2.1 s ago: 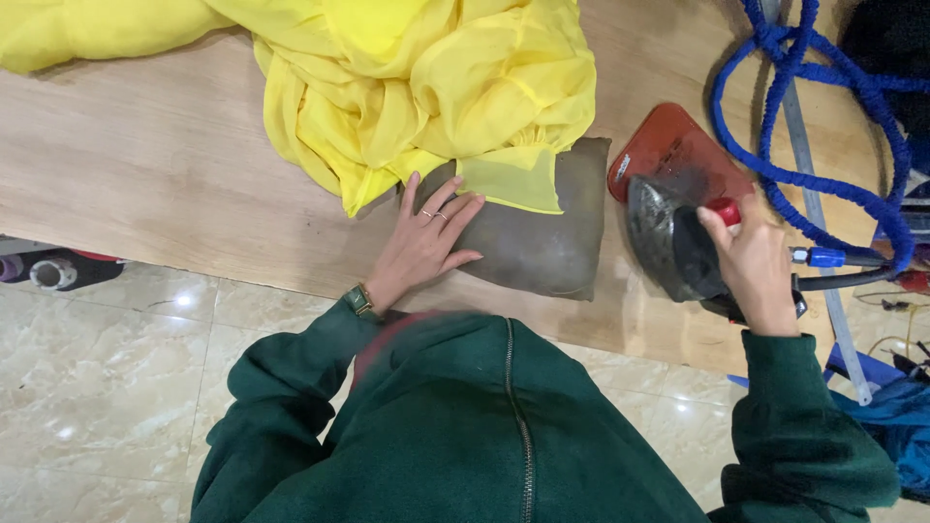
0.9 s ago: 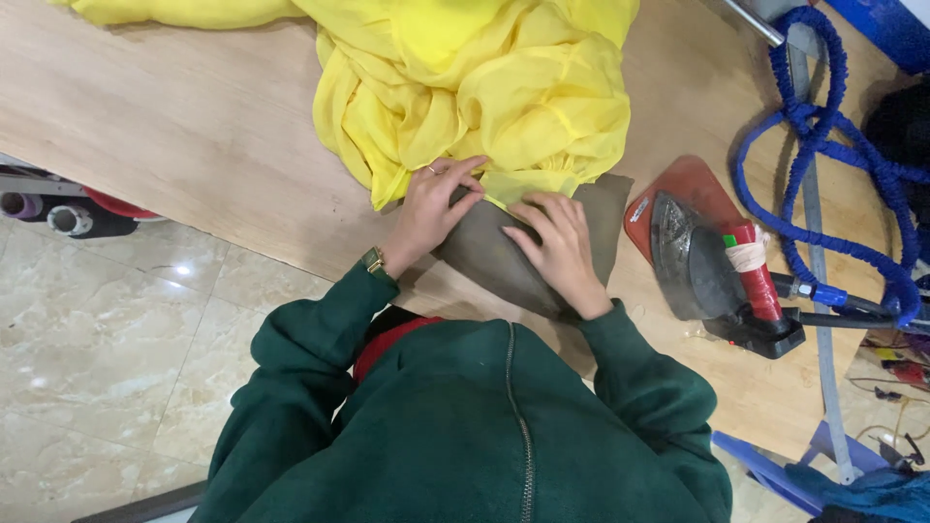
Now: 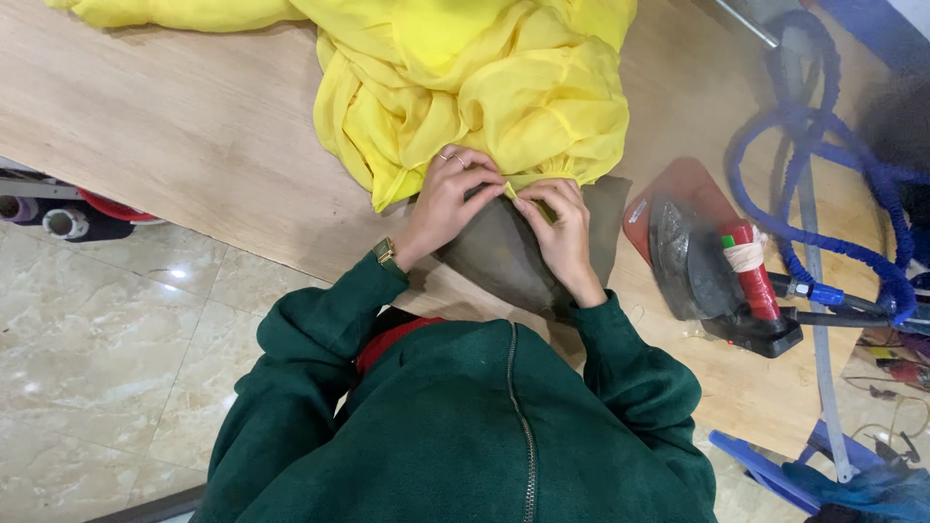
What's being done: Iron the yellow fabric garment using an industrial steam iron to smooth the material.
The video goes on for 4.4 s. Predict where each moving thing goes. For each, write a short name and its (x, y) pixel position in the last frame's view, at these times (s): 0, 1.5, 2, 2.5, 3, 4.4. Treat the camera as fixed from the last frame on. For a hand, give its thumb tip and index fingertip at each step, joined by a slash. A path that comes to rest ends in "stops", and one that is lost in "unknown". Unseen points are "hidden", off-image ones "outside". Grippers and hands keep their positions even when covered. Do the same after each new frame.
left hand: (504, 189)/(500, 185) (485, 217)/(486, 218) (490, 231)/(489, 218) (501, 245)/(501, 224) (517, 241)/(515, 218) (508, 215)/(504, 204)
right hand: (517, 199)/(519, 196) (546, 259)/(547, 232) (704, 226)/(721, 210) (587, 212)/(600, 214) (544, 219)/(549, 210) (545, 217)/(549, 203)

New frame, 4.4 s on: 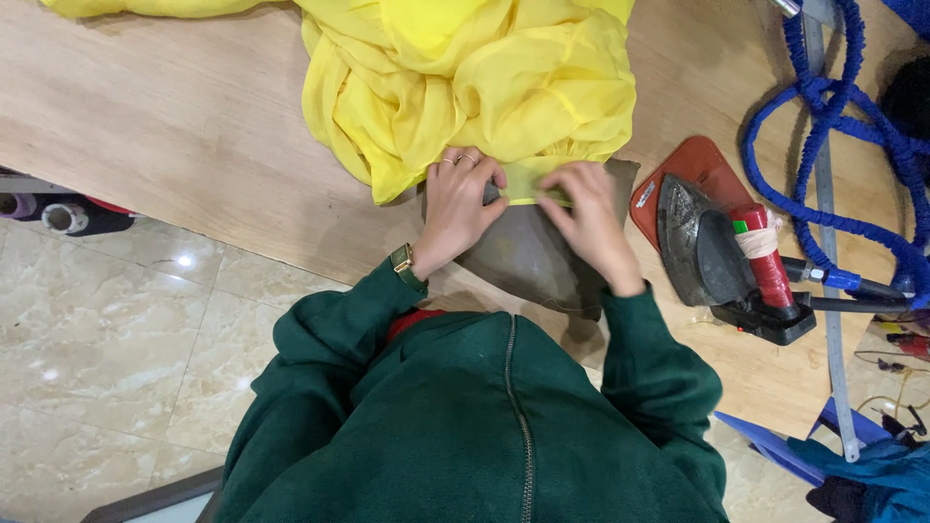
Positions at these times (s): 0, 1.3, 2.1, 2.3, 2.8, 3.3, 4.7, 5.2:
steam iron with red handle: (729, 259) (729, 259) (729, 260) (716, 279) (604, 261) (585, 254) (718, 250) (709, 255)
yellow fabric garment: (468, 80) (467, 86) (476, 77) (476, 77) (471, 74) (469, 74) (459, 73) (445, 82)
left hand: (503, 202)/(498, 190) (491, 201)/(501, 205) (495, 197)/(514, 198) (496, 197)/(514, 197) (493, 198)/(510, 197) (485, 189)/(507, 188) (505, 197)/(503, 198) (492, 205)/(490, 201)
right hand: (541, 203)/(545, 189) (516, 240)/(513, 204) (743, 242)/(759, 234) (736, 255)/(757, 246) (605, 259)/(648, 249) (581, 251)/(624, 236) (734, 219)/(761, 237) (579, 227)/(587, 208)

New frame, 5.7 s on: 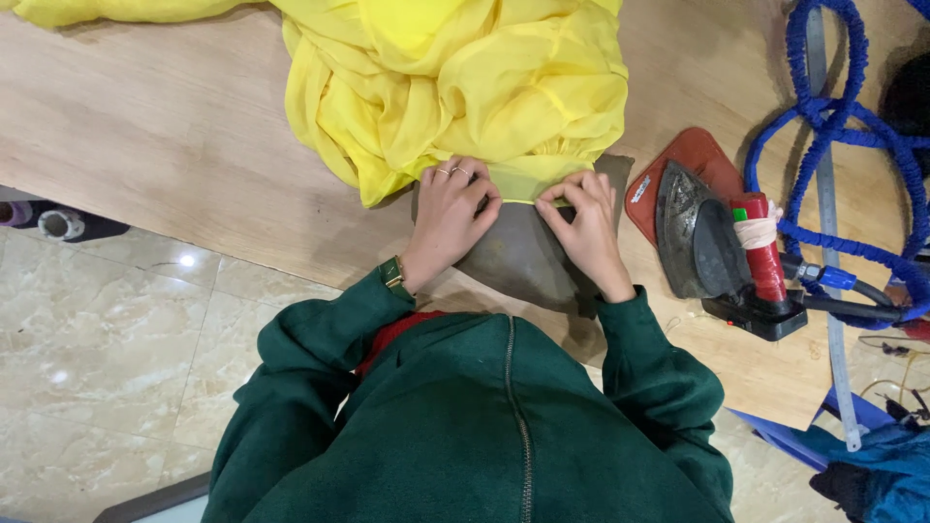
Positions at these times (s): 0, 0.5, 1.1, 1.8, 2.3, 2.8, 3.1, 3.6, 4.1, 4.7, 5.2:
yellow fabric garment: (453, 78) (454, 81) (455, 81) (453, 81) (447, 71) (427, 78) (434, 56) (441, 4) (442, 18) (443, 29) (454, 45)
left hand: (495, 198)/(488, 202) (495, 211)/(503, 207) (504, 209)/(502, 205) (503, 195)/(501, 196) (453, 175)/(459, 175) (330, 130)/(341, 118) (368, 111)/(285, 54) outside unknown
right hand: (538, 202)/(546, 203) (569, 204)/(575, 200) (713, 307)/(797, 272) (564, 232)/(572, 214) (548, 216)/(548, 210) (525, 160)/(526, 145) (620, 92)/(622, 80) outside outside (511, 159)/(516, 150) (559, 155)/(558, 151)

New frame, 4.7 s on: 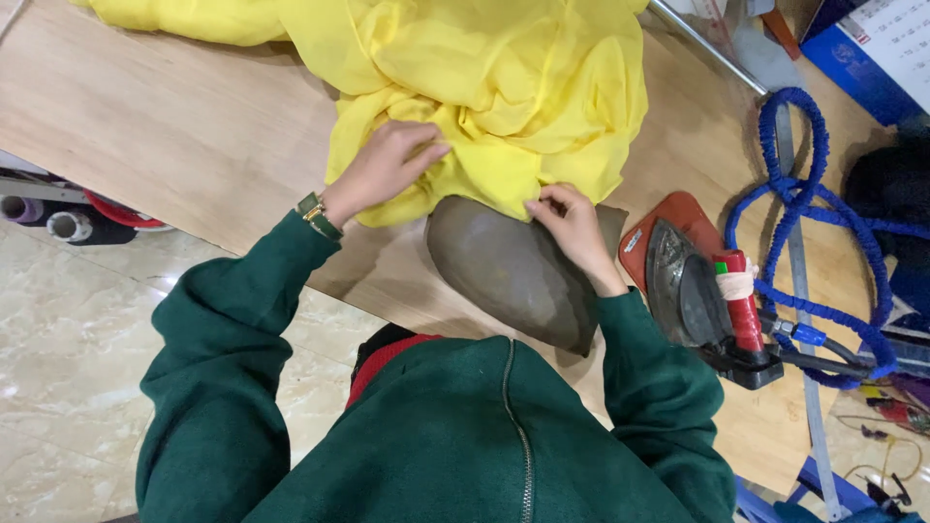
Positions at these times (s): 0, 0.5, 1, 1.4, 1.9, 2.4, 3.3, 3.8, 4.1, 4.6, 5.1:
yellow fabric garment: (480, 94) (487, 108) (489, 119) (485, 122) (487, 118) (487, 106) (510, 95) (495, 108) (475, 109) (489, 115) (486, 113)
left hand: (444, 150)/(441, 156) (466, 177)/(463, 165) (479, 245)/(471, 232) (470, 244)/(466, 224) (445, 209)/(452, 197) (404, 199)/(416, 161) (613, 131)/(669, 141) (534, 233)/(542, 212) (493, 230)/(503, 210) (510, 254)/(510, 221) (495, 177)/(494, 177)
right hand: (525, 206)/(530, 200) (567, 207)/(567, 204) (548, 228)/(548, 214) (549, 211)/(550, 206) (473, 241)/(475, 231) (429, 232)/(432, 231) (604, 233)/(594, 224) (607, 230)/(607, 210) (606, 210)/(604, 207) (593, 235)/(605, 218) (625, 233)/(623, 229)

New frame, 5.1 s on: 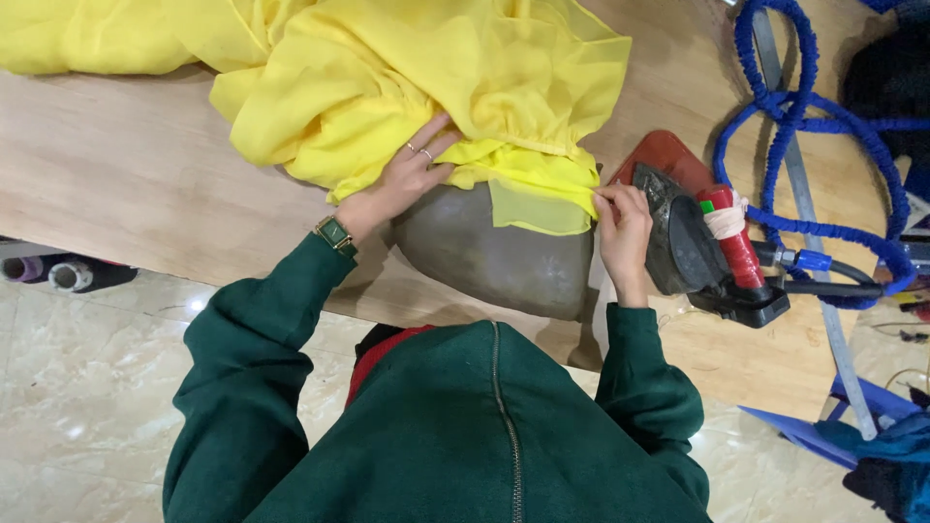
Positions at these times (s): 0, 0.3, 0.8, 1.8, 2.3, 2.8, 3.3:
left hand: (450, 162)/(449, 162) (463, 228)/(479, 198) (503, 232)/(500, 224) (497, 222)/(487, 225) (498, 222)/(487, 223) (546, 247)/(550, 241) (555, 231)/(551, 228)
right hand: (595, 196)/(592, 193) (626, 195)/(617, 180) (579, 236)/(583, 225) (578, 228)/(583, 225) (581, 221)/(588, 215) (586, 225)/(584, 221) (578, 227)/(584, 221)

